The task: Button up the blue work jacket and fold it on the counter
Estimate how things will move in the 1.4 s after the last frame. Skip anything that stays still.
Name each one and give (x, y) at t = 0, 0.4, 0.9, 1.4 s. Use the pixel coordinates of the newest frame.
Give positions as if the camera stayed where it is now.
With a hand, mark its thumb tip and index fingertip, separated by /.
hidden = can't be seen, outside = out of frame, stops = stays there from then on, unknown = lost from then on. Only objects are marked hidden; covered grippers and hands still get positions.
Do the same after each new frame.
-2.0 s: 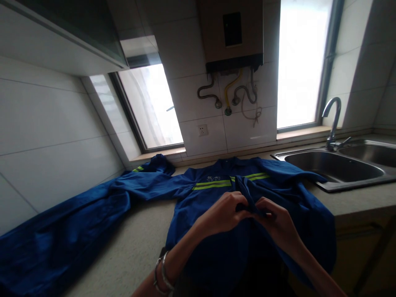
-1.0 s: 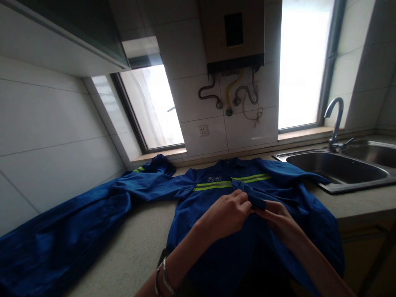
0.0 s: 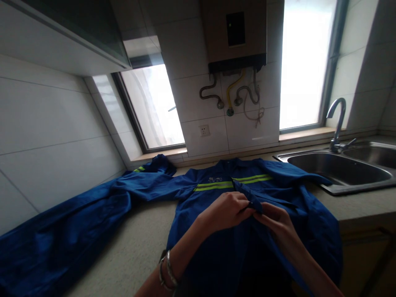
blue work jacket with neon stripes: (246, 220) (242, 219) (242, 219) (235, 216)
left hand: (253, 211)/(251, 214) (245, 229)/(248, 230) (199, 177)/(206, 182) (201, 179)/(207, 185)
right hand: (255, 214)/(252, 210) (281, 228)/(272, 219) (234, 172)/(234, 169) (240, 161)/(238, 161)

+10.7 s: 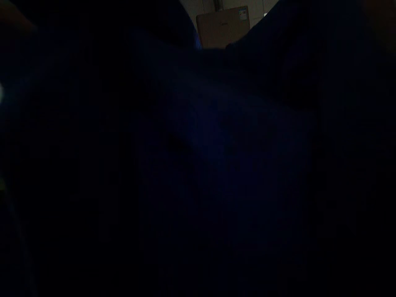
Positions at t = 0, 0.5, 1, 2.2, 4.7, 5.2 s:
blue work jacket with neon stripes: hidden hidden (233, 221) (236, 216) (244, 224) (246, 228)

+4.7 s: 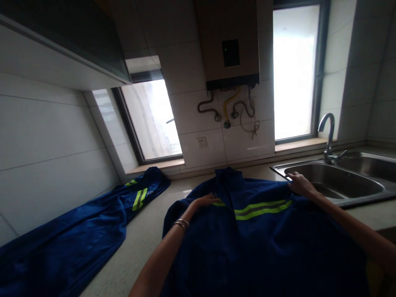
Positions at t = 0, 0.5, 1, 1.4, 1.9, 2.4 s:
blue work jacket with neon stripes: (247, 238) (250, 241) (257, 239) (258, 239) (260, 238) (255, 243)
right hand: (284, 183)/(283, 178) (222, 205)/(224, 196) (229, 199)/(229, 193) (235, 197)/(233, 192) (235, 197)/(233, 192) (230, 211)/(230, 202)

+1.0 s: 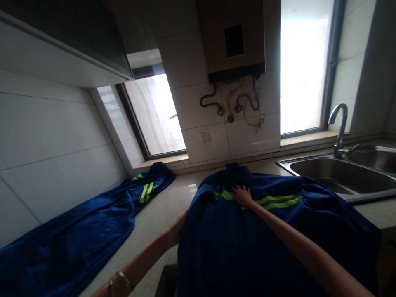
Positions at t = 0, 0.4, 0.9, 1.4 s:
left hand: (194, 210)/(201, 215) (182, 226)/(186, 232) (153, 233)/(164, 223) (168, 204)/(167, 203)
right hand: (233, 193)/(232, 188) (238, 192)/(236, 187) (239, 192)/(237, 187) (233, 205)/(234, 197)

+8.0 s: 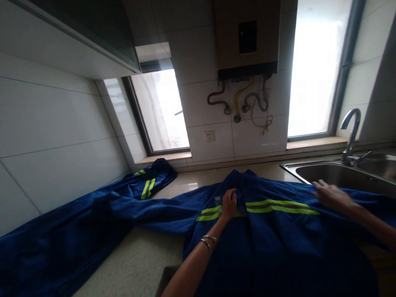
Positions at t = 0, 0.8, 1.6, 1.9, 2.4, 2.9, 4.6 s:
blue work jacket with neon stripes: (257, 239) (255, 229) (252, 230) (251, 233) (250, 232) (246, 223) (247, 232)
left hand: (236, 195)/(239, 190) (232, 197)/(228, 189) (184, 196)/(182, 192) (184, 195)/(182, 191) (183, 195)/(182, 191) (180, 191)/(180, 187) (192, 208)/(182, 227)
right hand: (300, 191)/(300, 187) (233, 188)/(238, 183) (242, 179)/(244, 180) (240, 184)/(243, 180) (240, 197)/(244, 189) (236, 187)/(237, 181) (239, 183)/(240, 183)

